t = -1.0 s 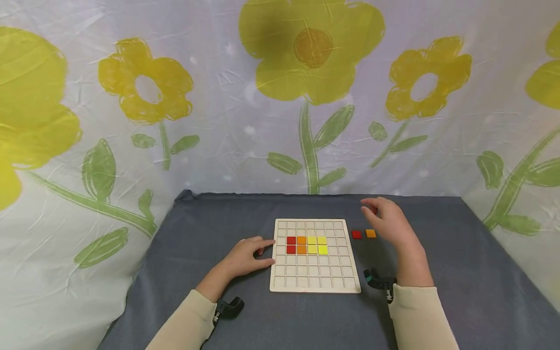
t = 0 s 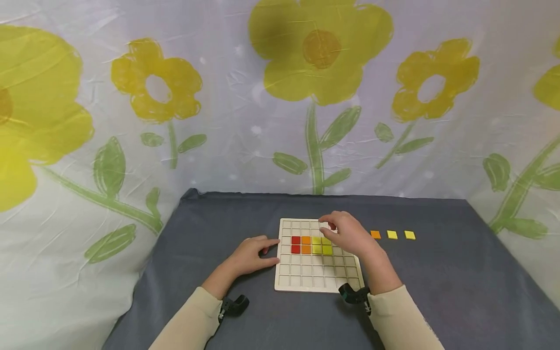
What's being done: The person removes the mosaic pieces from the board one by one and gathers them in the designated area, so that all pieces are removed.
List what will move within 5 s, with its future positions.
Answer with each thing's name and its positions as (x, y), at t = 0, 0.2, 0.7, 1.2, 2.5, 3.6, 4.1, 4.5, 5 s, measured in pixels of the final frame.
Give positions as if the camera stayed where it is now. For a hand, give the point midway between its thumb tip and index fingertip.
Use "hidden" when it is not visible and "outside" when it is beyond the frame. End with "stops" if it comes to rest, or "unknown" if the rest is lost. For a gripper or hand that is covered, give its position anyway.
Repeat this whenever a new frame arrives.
red square mosaic tile: (296, 240) (296, 240) (296, 240) (294, 240) (295, 238) (317, 224) (335, 219) (349, 224) (364, 236)
right hand: (312, 226) (304, 230) (293, 237) (294, 245) (292, 238) (313, 225) (332, 220) (345, 223) (360, 235)

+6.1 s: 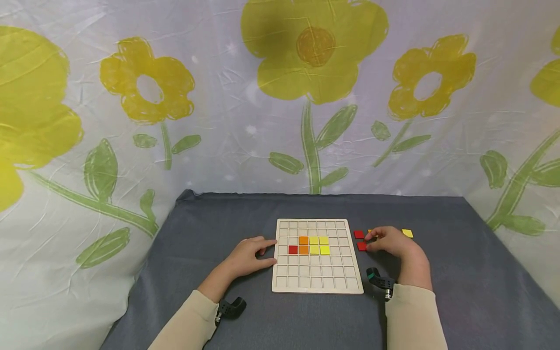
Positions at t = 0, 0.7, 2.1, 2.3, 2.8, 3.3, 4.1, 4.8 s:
orange square mosaic tile: (303, 240) (303, 240) (303, 240) (303, 240) (303, 240) (303, 239) (317, 224) (336, 217)
right hand: (358, 243) (348, 224) (299, 236) (298, 239) (300, 240) (297, 239) (313, 223) (332, 217)

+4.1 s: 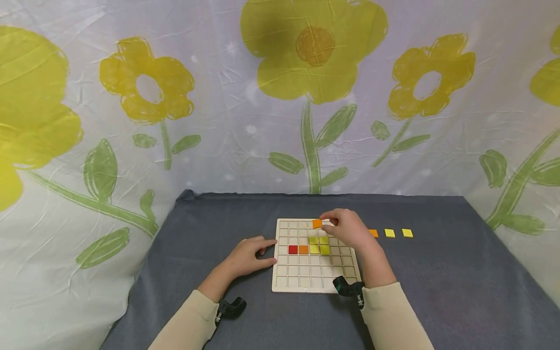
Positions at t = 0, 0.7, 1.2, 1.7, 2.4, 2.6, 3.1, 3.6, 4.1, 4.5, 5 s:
orange square mosaic tile: (317, 224) (336, 217) (360, 216) (374, 226) (376, 245) stops
right hand: (313, 223) (332, 217) (355, 216) (368, 226) (372, 243) (372, 246) (372, 241) (363, 225) (341, 219) (321, 224) (309, 237)

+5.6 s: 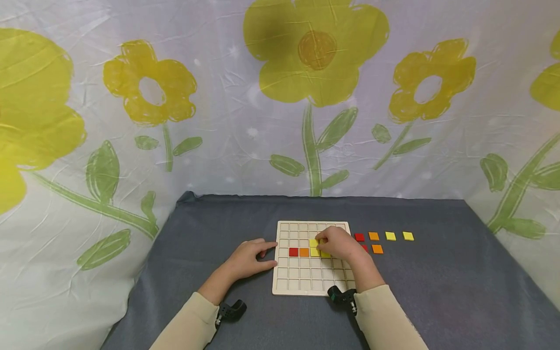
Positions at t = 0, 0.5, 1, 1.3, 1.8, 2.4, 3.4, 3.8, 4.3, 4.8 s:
yellow square mosaic tile: (314, 242) (313, 241) (319, 232) (326, 225) (338, 218) (359, 216) (393, 234) (394, 245) stops
right hand: (308, 242) (308, 240) (314, 231) (322, 224) (335, 218) (354, 215) (388, 233) (390, 243) (390, 244) (389, 232)

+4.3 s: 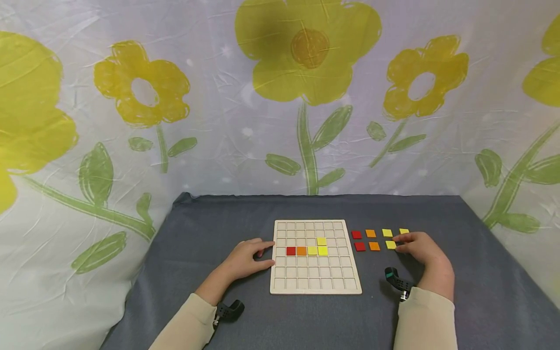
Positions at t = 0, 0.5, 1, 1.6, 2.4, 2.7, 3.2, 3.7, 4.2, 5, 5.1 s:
yellow square mosaic tile: (322, 241) (322, 241) (322, 241) (322, 241) (322, 241) (321, 241) (321, 241) (321, 241) (326, 235) (353, 220) (358, 219)
right hand: (387, 242) (386, 230) (364, 221) (332, 225) (319, 241) (317, 239) (317, 239) (316, 240) (323, 234) (350, 221) (354, 220)

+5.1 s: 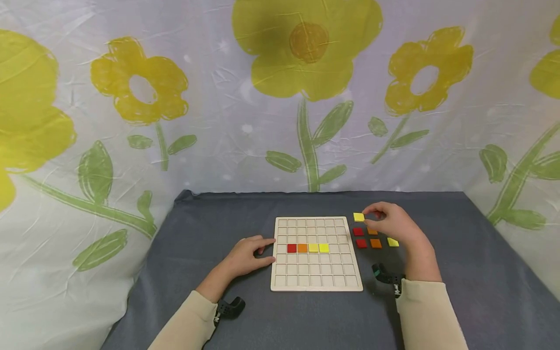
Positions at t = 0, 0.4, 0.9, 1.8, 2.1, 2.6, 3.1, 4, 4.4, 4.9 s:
yellow square mosaic tile: (359, 217) (376, 215) (396, 219) (410, 241) stops
right hand: (355, 218) (371, 216) (391, 220) (407, 240) (407, 241) (405, 232) (390, 217) (343, 217) (316, 229) (297, 240)

